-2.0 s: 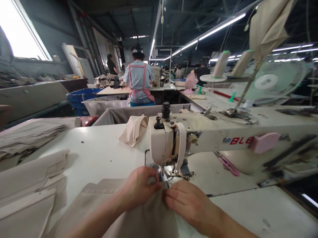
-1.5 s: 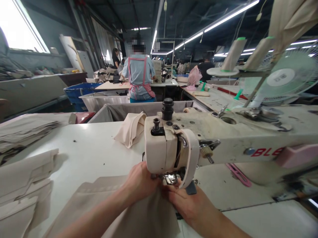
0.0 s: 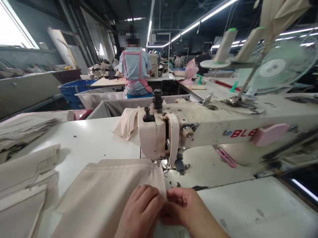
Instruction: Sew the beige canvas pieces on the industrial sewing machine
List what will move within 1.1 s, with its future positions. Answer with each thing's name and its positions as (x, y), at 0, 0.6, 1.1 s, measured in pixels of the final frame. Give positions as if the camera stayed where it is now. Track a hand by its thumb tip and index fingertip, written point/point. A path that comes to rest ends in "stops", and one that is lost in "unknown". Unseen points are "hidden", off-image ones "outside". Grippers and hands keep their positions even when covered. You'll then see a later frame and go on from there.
left hand: (158, 204)/(163, 209) (159, 208)/(168, 205) (160, 210)/(169, 207)
right hand: (157, 202)/(156, 201) (158, 201)/(154, 207) (167, 212)/(161, 205)

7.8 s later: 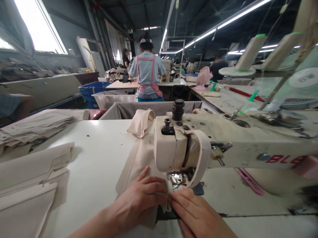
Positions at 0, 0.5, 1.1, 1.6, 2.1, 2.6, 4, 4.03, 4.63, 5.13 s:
beige canvas piece: (141, 169) (143, 156) (124, 204) (123, 199) (126, 200) (122, 203) (122, 192) (122, 193) (120, 194) (119, 183)
left hand: (159, 207)/(170, 208) (157, 170)/(157, 181) (162, 219)/(167, 213) (161, 195)/(165, 190) (172, 190)/(174, 195) (166, 186)/(166, 192) (170, 214)/(174, 215) (169, 209)/(172, 215) (174, 206)/(176, 204) (167, 189)/(174, 193)
right hand: (182, 215)/(169, 203) (184, 220)/(169, 196) outside/(173, 219) outside/(171, 235) (176, 200)/(176, 209) (179, 212)/(168, 195) (187, 218)/(177, 211) (187, 221)/(177, 212) (181, 219)/(169, 209) (185, 211)/(169, 197)

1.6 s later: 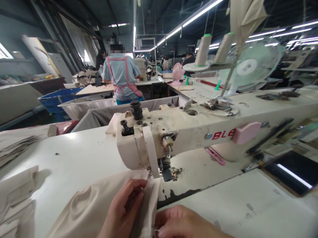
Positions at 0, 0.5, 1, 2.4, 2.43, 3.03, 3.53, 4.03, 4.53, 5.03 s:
beige canvas piece: (102, 208) (107, 208) (103, 213) (102, 202) (102, 202) (99, 205) (98, 194) (95, 199) (98, 195) (98, 193)
left hand: (143, 192)/(147, 186) (154, 183)/(156, 187) (149, 182)/(149, 188) (153, 206)/(157, 206) (151, 202)/(155, 206) (155, 197)/(158, 196) (148, 185)/(155, 186) (149, 181)/(150, 188) (149, 181)/(154, 188) (147, 178)/(149, 188)
right hand: (166, 236)/(152, 224) (157, 192)/(157, 200) (161, 201)/(150, 189) (168, 204)/(159, 201) (168, 207)/(159, 202) (163, 207)/(152, 202) (168, 199)/(153, 191) (167, 199)/(157, 195) (170, 198)/(155, 190) (171, 195)/(152, 180)

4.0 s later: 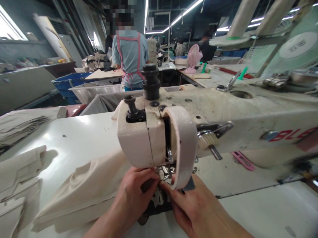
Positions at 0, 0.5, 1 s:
beige canvas piece: (94, 192) (98, 188) (98, 185)
right hand: (177, 202)/(165, 195) (180, 202)/(163, 190) (182, 198)/(160, 177)

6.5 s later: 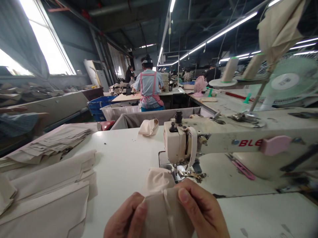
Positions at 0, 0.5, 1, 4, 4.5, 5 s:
beige canvas piece: (163, 208) (160, 209) (157, 201) hidden hidden (132, 188)
right hand: (180, 189)/(176, 205) (179, 200)/(173, 208) unknown

